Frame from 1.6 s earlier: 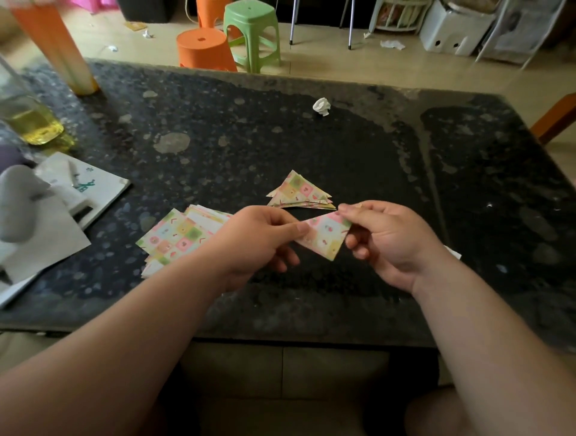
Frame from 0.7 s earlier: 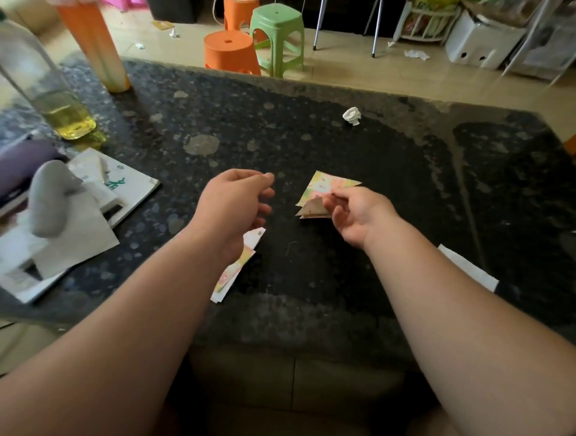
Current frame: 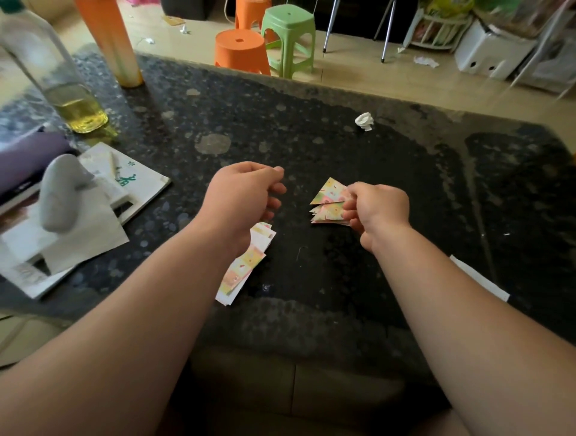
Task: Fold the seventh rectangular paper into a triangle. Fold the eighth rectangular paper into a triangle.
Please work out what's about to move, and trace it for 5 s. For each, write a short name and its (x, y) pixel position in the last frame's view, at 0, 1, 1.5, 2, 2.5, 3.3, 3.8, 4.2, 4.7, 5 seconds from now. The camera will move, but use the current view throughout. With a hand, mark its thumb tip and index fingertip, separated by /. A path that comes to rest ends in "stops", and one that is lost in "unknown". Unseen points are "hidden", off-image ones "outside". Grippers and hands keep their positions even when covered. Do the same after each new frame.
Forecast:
patterned paper sheet with white back: (239, 268) (190, 253) (291, 238) (367, 299) (342, 303) (331, 299) (325, 298) stops
left hand: (278, 170)/(280, 178) (193, 234)/(188, 222) (278, 213)/(281, 207) (329, 303)/(341, 299) (338, 315)/(332, 316) (367, 382)/(350, 306) (369, 370)/(350, 293) (368, 366)/(350, 292) stops
right hand: (354, 191)/(347, 197) (208, 272)/(253, 228) (338, 246)/(358, 210) (351, 307)/(344, 288) (348, 316)/(347, 318) (345, 286)/(350, 283) (344, 281)/(349, 279) stops

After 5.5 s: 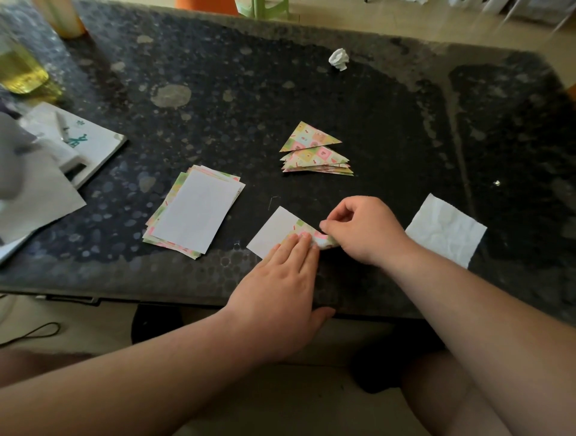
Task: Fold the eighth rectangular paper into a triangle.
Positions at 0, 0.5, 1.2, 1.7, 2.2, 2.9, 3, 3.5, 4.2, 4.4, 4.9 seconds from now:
patterned paper sheet with white back: (284, 233) (291, 232) (292, 233) (290, 231) (289, 238) (292, 232) (293, 233) (299, 237) (284, 236) (281, 236) (276, 228)
left hand: (338, 301)/(320, 231) (349, 296)/(328, 231) (351, 300)/(328, 233) (347, 296)/(326, 232) (295, 299)/(273, 243) (295, 246)/(284, 254) (294, 251)/(282, 259) (283, 257)/(272, 260) (263, 256)/(252, 261) (252, 250)/(240, 255) (271, 231)/(258, 216)
right hand: (320, 221)/(325, 224) (341, 299)/(312, 234) (357, 299)/(338, 234) (326, 242)/(334, 253) (326, 243)/(332, 253) (297, 250)/(311, 254) (303, 251)/(315, 257) (372, 245)/(381, 250) (298, 249)/(307, 252) (299, 246)/(308, 241) (275, 275)/(271, 249)

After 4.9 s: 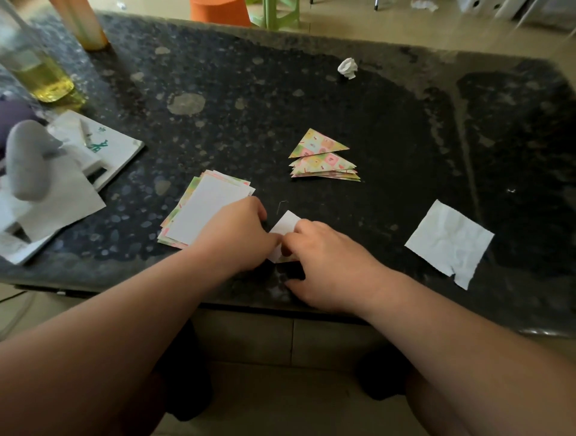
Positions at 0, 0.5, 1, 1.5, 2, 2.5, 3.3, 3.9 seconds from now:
patterned paper sheet with white back: (284, 231) (270, 242) (292, 222) (318, 234) (324, 233) stops
left hand: (279, 234)/(266, 219) (265, 211)/(255, 218) (279, 224)/(282, 224) (311, 264)/(313, 257) (327, 257)/(319, 260) (320, 258)/(313, 253) (321, 257)/(319, 254) (316, 256)/(314, 248)
right hand: (282, 277)/(279, 251) (278, 251)/(276, 234) (302, 232)/(310, 239) (331, 257)/(331, 257) (339, 289)/(325, 259) (345, 285)/(332, 272) (335, 267)/(341, 267) (336, 266)/(341, 267)

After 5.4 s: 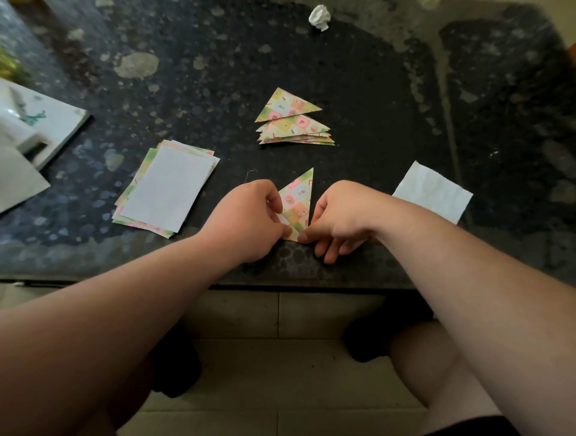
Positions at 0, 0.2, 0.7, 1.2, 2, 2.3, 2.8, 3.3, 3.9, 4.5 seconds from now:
patterned paper sheet with white back: (296, 204) (297, 204) (297, 204) (294, 205) (292, 206) (292, 209) (290, 211) (288, 208) (284, 207) (278, 213)
left hand: (292, 229)/(281, 211) (293, 229)/(282, 211) (290, 228)/(284, 222) (296, 235)/(276, 235) (296, 234)/(274, 243) (297, 235)/(271, 242) (281, 213)/(267, 207) (287, 231)/(278, 243) (286, 209)/(274, 210) (274, 249)/(282, 214)
right hand: (299, 236)/(310, 236) (303, 238)/(310, 237) (296, 235)/(309, 237) (295, 235)/(310, 238) (299, 234)/(309, 236) (313, 239)/(318, 240) (318, 232)/(293, 214) (293, 255)/(290, 214) (310, 222)/(309, 227) (309, 227)/(304, 223)

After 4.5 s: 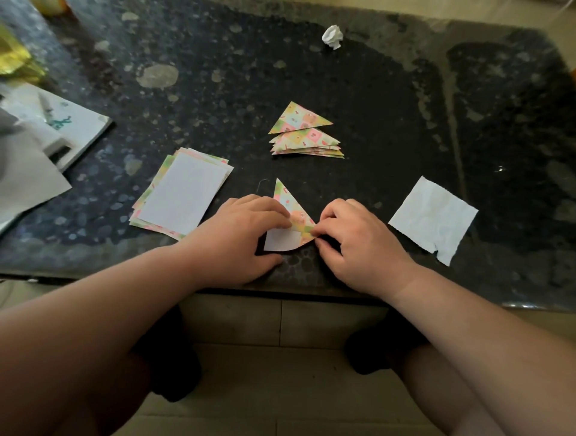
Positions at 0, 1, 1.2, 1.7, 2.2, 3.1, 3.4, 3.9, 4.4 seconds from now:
patterned paper sheet with white back: (289, 222) (289, 212) (292, 213) (286, 206) (286, 205) (290, 210) stops
left hand: (284, 257)/(292, 223) (284, 206)/(268, 221) (289, 215)/(283, 199) (330, 282)/(313, 214) (332, 279)/(313, 213) (336, 289)/(318, 217) (336, 284)/(318, 216) (324, 274)/(304, 218) (308, 271)/(287, 207)
right hand: (318, 237)/(313, 233) (308, 216)/(321, 230) (306, 216)/(318, 227) (309, 217)/(315, 221) (314, 222)/(306, 218) (318, 231)/(329, 238) (329, 233)/(338, 237) (314, 230)/(329, 234) (314, 230)/(328, 233)

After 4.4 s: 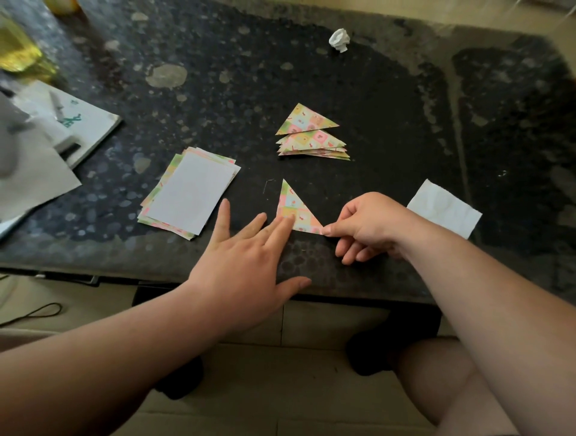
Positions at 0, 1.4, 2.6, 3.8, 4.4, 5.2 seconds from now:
patterned paper sheet with white back: (295, 213) (293, 211) (307, 241) (291, 214) (294, 211) (304, 224)
left hand: (315, 271)/(294, 207) (289, 236)/(280, 184) (300, 254)/(312, 228) (279, 197)/(279, 194) (307, 211)/(293, 207) (297, 251)/(305, 247)
right hand: (320, 231)/(333, 234) (297, 225)/(305, 207) (325, 235)/(314, 232) (316, 221)/(311, 215) (308, 212)/(305, 210) (337, 245)/(299, 208)

